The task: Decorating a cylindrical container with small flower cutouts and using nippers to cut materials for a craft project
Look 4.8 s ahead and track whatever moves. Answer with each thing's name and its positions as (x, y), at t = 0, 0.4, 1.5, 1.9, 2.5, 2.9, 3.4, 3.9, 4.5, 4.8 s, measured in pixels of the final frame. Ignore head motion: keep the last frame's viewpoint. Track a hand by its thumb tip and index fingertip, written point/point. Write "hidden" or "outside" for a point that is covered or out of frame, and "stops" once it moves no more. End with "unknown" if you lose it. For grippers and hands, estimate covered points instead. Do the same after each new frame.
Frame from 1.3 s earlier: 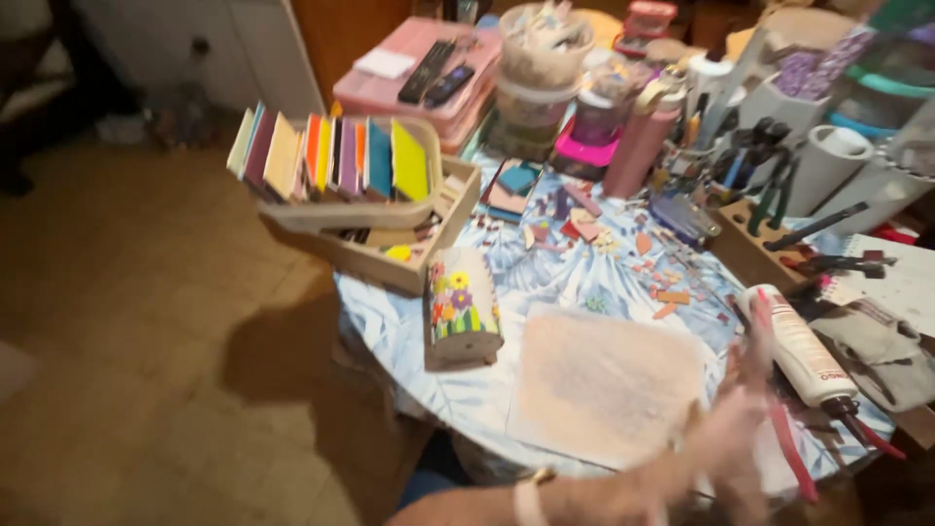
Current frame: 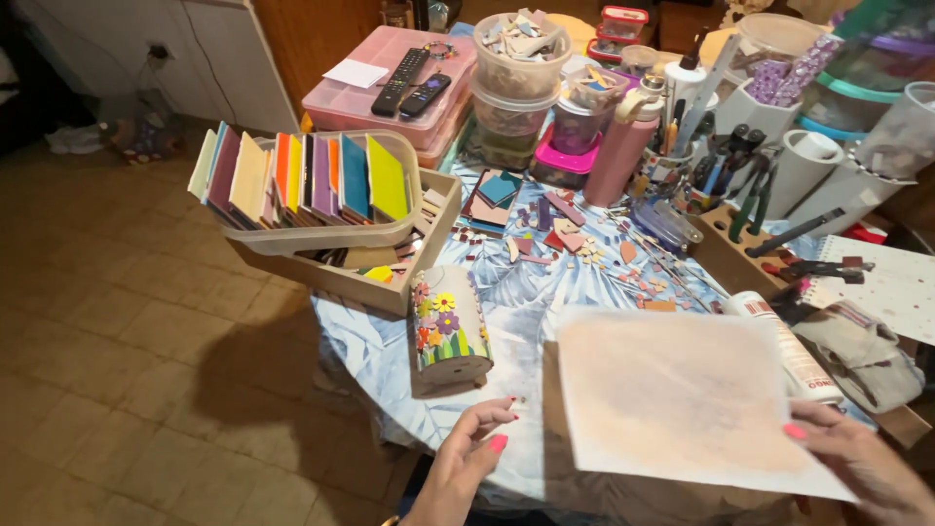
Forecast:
stained white paper sheet: (679, 397) (501, 170) (414, 120) stops
folded beige cloth: (862, 355) (862, 355) (862, 355) (853, 342) (921, 305) (705, 406) (639, 418) (515, 283) (543, 435) (682, 491)
left hand: (501, 437)/(514, 423) (454, 440)/(471, 425) unknown
right hand: (783, 433)/(770, 411) (613, 221)/(597, 201) (650, 221)/(644, 206) (820, 352)/(837, 319) (896, 317)/outside (695, 422)/(713, 377) (626, 448)/(648, 400) (517, 297)/(521, 275) (571, 450)/(537, 420) outside/(689, 481)

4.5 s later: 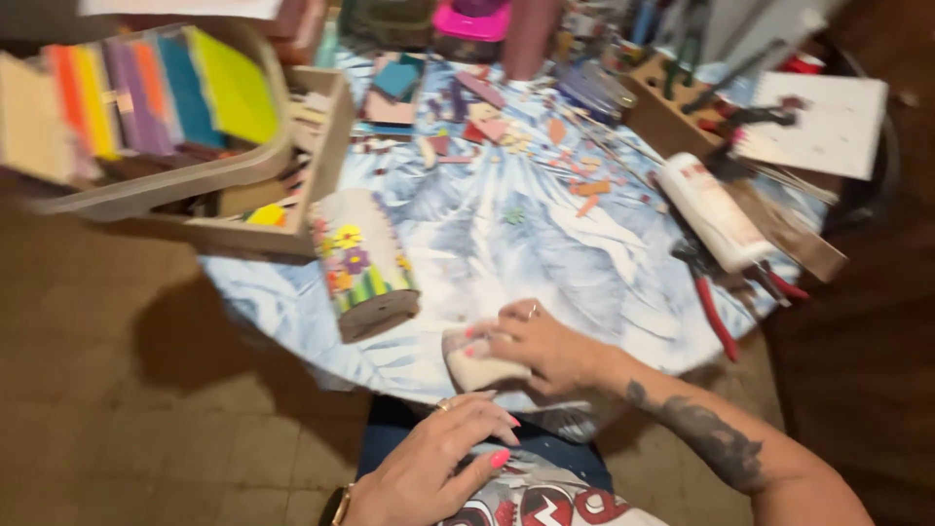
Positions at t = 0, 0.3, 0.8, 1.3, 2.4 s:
folded beige cloth: (482, 359) (632, 375) (897, 315) (775, 179) outside
left hand: (503, 452)/(513, 444) (561, 458)/(574, 454) (553, 418)/(567, 422) (764, 202)/(761, 183) (750, 217)/(738, 185)
right hand: (511, 370)/(472, 349) (661, 407)/(630, 369) (892, 336)/(884, 294) (765, 202)/(749, 170) outside/(919, 302)

